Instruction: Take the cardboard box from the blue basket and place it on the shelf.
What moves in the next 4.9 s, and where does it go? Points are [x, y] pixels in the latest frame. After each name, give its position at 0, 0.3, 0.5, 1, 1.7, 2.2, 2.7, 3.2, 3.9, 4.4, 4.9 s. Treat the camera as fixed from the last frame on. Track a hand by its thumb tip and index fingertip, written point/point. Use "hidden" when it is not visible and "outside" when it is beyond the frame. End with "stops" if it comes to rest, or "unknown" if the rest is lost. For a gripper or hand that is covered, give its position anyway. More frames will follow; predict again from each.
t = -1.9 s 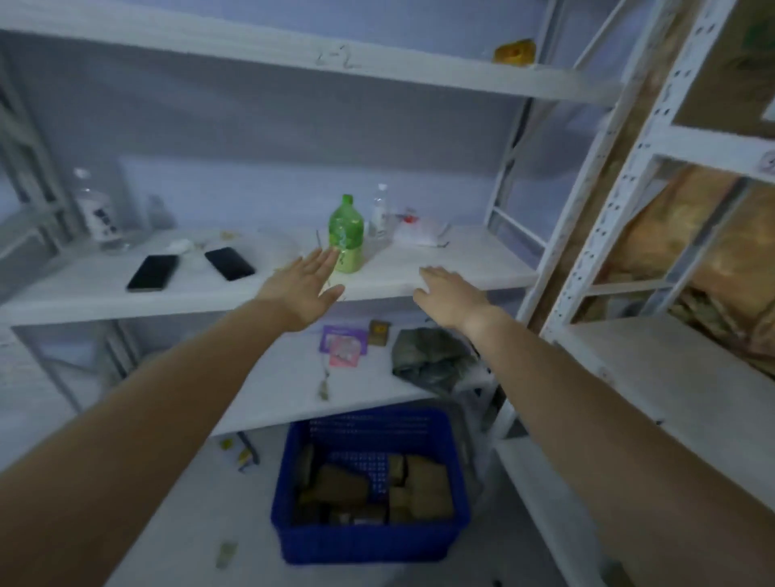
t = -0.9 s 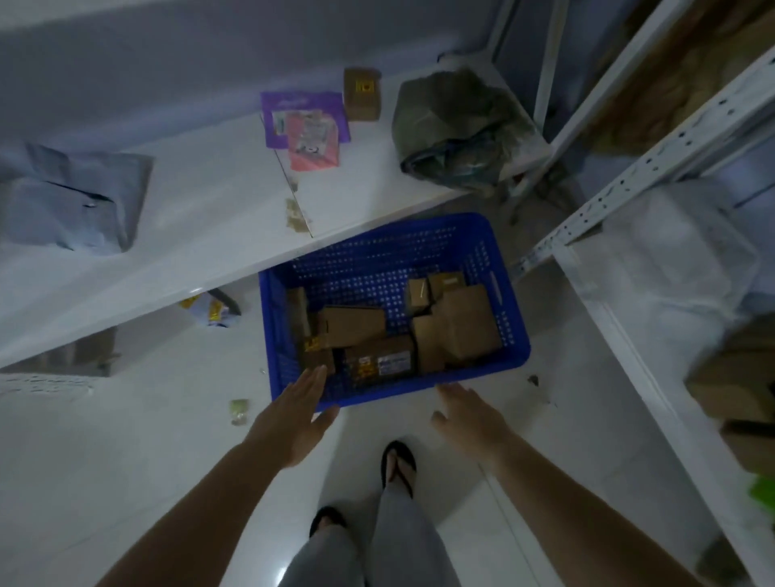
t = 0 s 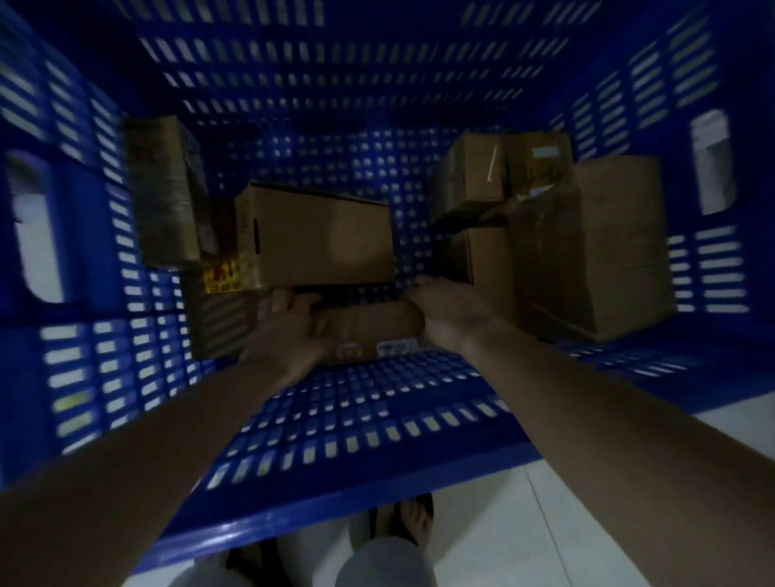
flat cardboard box with yellow fragile sticker: [367, 329] [402, 293] [490, 166] hidden hidden hidden hidden hidden hidden hidden hidden
left hand: [344, 323]/[315, 286] [315, 272]/[320, 285] [329, 158]/[312, 153] unknown
right hand: [423, 324]/[406, 300] [494, 360]/[459, 281] [669, 335]/[689, 106] unknown

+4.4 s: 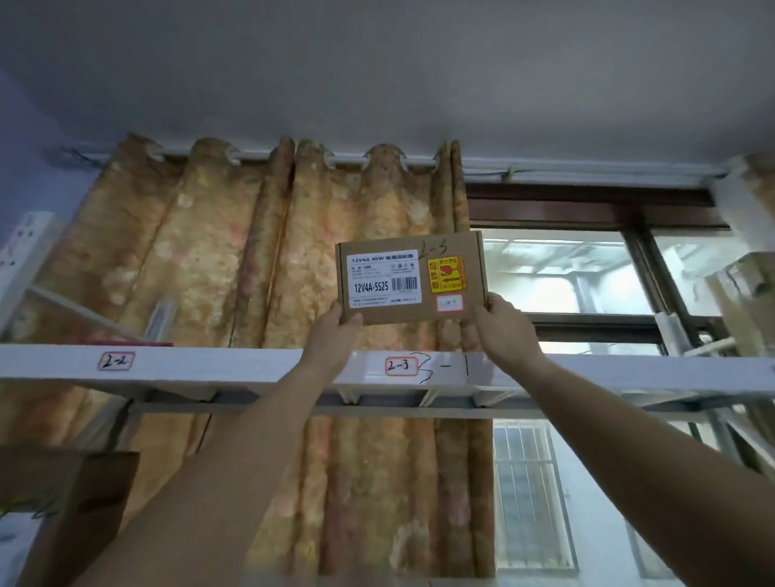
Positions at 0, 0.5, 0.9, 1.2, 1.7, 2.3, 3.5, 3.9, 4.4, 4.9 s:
flat cardboard box with yellow fragile sticker: [412, 278] [412, 316] [410, 318] [416, 317] stops
left hand: [359, 313]/[361, 298] [358, 329]/[367, 325] [369, 336]/[349, 326] [361, 346]/[331, 320] [431, 453]/[411, 410] unknown
right hand: [474, 300]/[470, 311] [456, 332]/[459, 327] [448, 338]/[465, 330] [449, 343]/[479, 328] [462, 449]/[460, 427] unknown

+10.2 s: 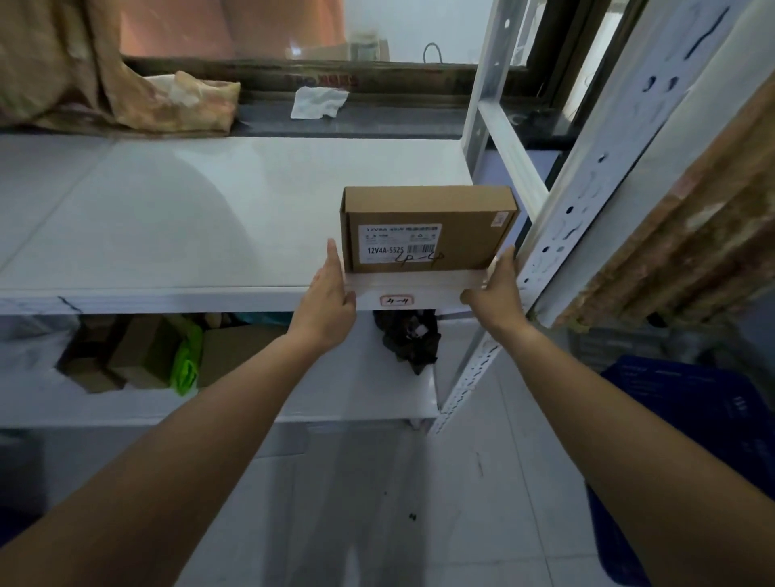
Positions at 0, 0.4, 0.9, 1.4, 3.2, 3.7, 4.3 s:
left hand: [350, 287]/[330, 237] [327, 312]/[308, 268] outside unknown
right hand: [464, 290]/[512, 244] [477, 313]/[485, 278] [100, 184]/[163, 124] unknown

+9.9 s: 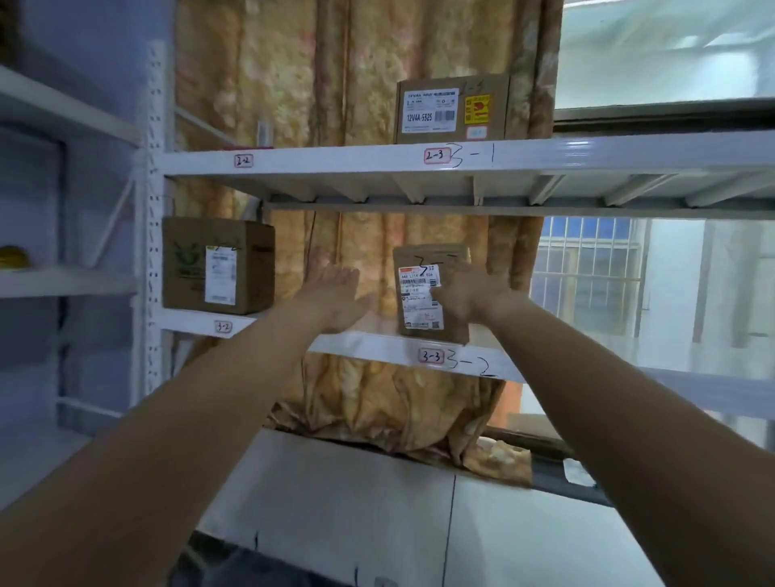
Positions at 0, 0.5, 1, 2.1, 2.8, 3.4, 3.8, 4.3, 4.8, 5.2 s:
long taped cardboard box marked 4-4: hidden outside outside outside outside outside outside [57, 232] [424, 187] [749, 353]
left hand: [376, 293]/[358, 262] outside outside outside outside outside outside outside [341, 401]/[309, 275] outside/[618, 431]
right hand: [433, 285]/[437, 278] [68, 383]/[87, 365] outside outside outside outside outside [79, 397]/[93, 298] [467, 393]/[495, 291] outside

